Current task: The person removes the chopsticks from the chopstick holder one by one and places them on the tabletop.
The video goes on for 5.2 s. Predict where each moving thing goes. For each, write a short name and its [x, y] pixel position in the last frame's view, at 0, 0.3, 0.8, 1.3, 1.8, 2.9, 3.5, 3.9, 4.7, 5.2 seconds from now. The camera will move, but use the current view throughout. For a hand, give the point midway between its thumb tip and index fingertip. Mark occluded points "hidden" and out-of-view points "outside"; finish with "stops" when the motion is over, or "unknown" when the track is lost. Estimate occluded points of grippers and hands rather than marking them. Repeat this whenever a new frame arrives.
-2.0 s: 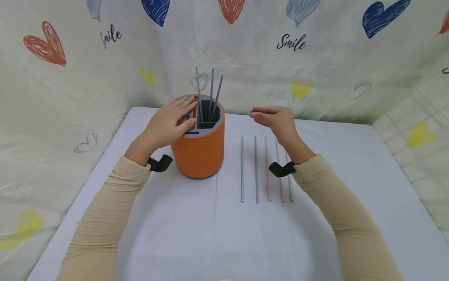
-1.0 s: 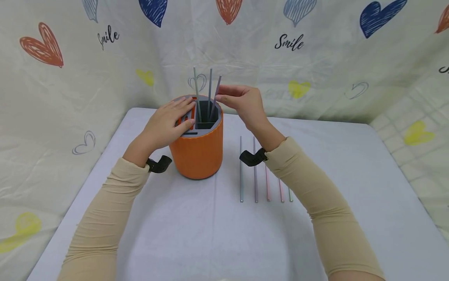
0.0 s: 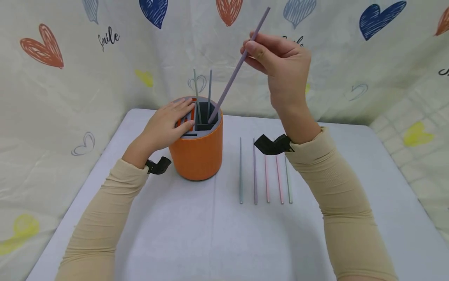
purple chopstick: [239, 65] [260, 64] [287, 111] [299, 142] [302, 162] [296, 170] [291, 156] stops
blue chopstick: [210, 96] [210, 96] [210, 96] [210, 96] [210, 96] [210, 96] [210, 96] [210, 96] [211, 90] [238, 55]
right hand: [255, 39] [286, 26] [302, 77] [308, 114] [306, 136] [301, 139] [261, 113] [225, 92] [216, 73] [258, 24]

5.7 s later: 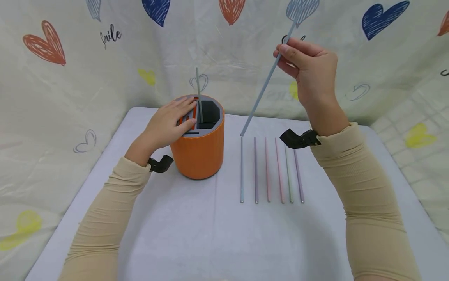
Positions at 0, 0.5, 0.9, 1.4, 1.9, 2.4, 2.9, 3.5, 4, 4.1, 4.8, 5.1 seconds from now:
blue chopstick: [268, 79] [252, 126] [236, 153] [231, 163] [230, 167] stops
pale green chopstick: [199, 96] [199, 96] [199, 96] [199, 96] [199, 96] [199, 96] [199, 96] [199, 96] [199, 96] [199, 96] [210, 60] [237, 42]
right hand: [289, 43] [264, 95] [246, 122] [240, 136] [237, 141] [237, 142] [241, 129] [229, 87] [204, 84] [202, 84] [217, 33] outside

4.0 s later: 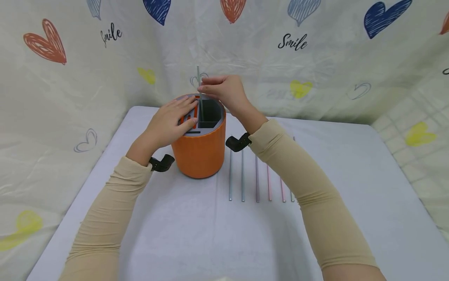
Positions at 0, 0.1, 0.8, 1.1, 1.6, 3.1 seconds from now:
pale green chopstick: [201, 96] [201, 95] [213, 59] [239, 41] [285, 97] [315, 167]
right hand: [205, 83] [203, 83] [219, 32] outside [306, 58] [319, 143]

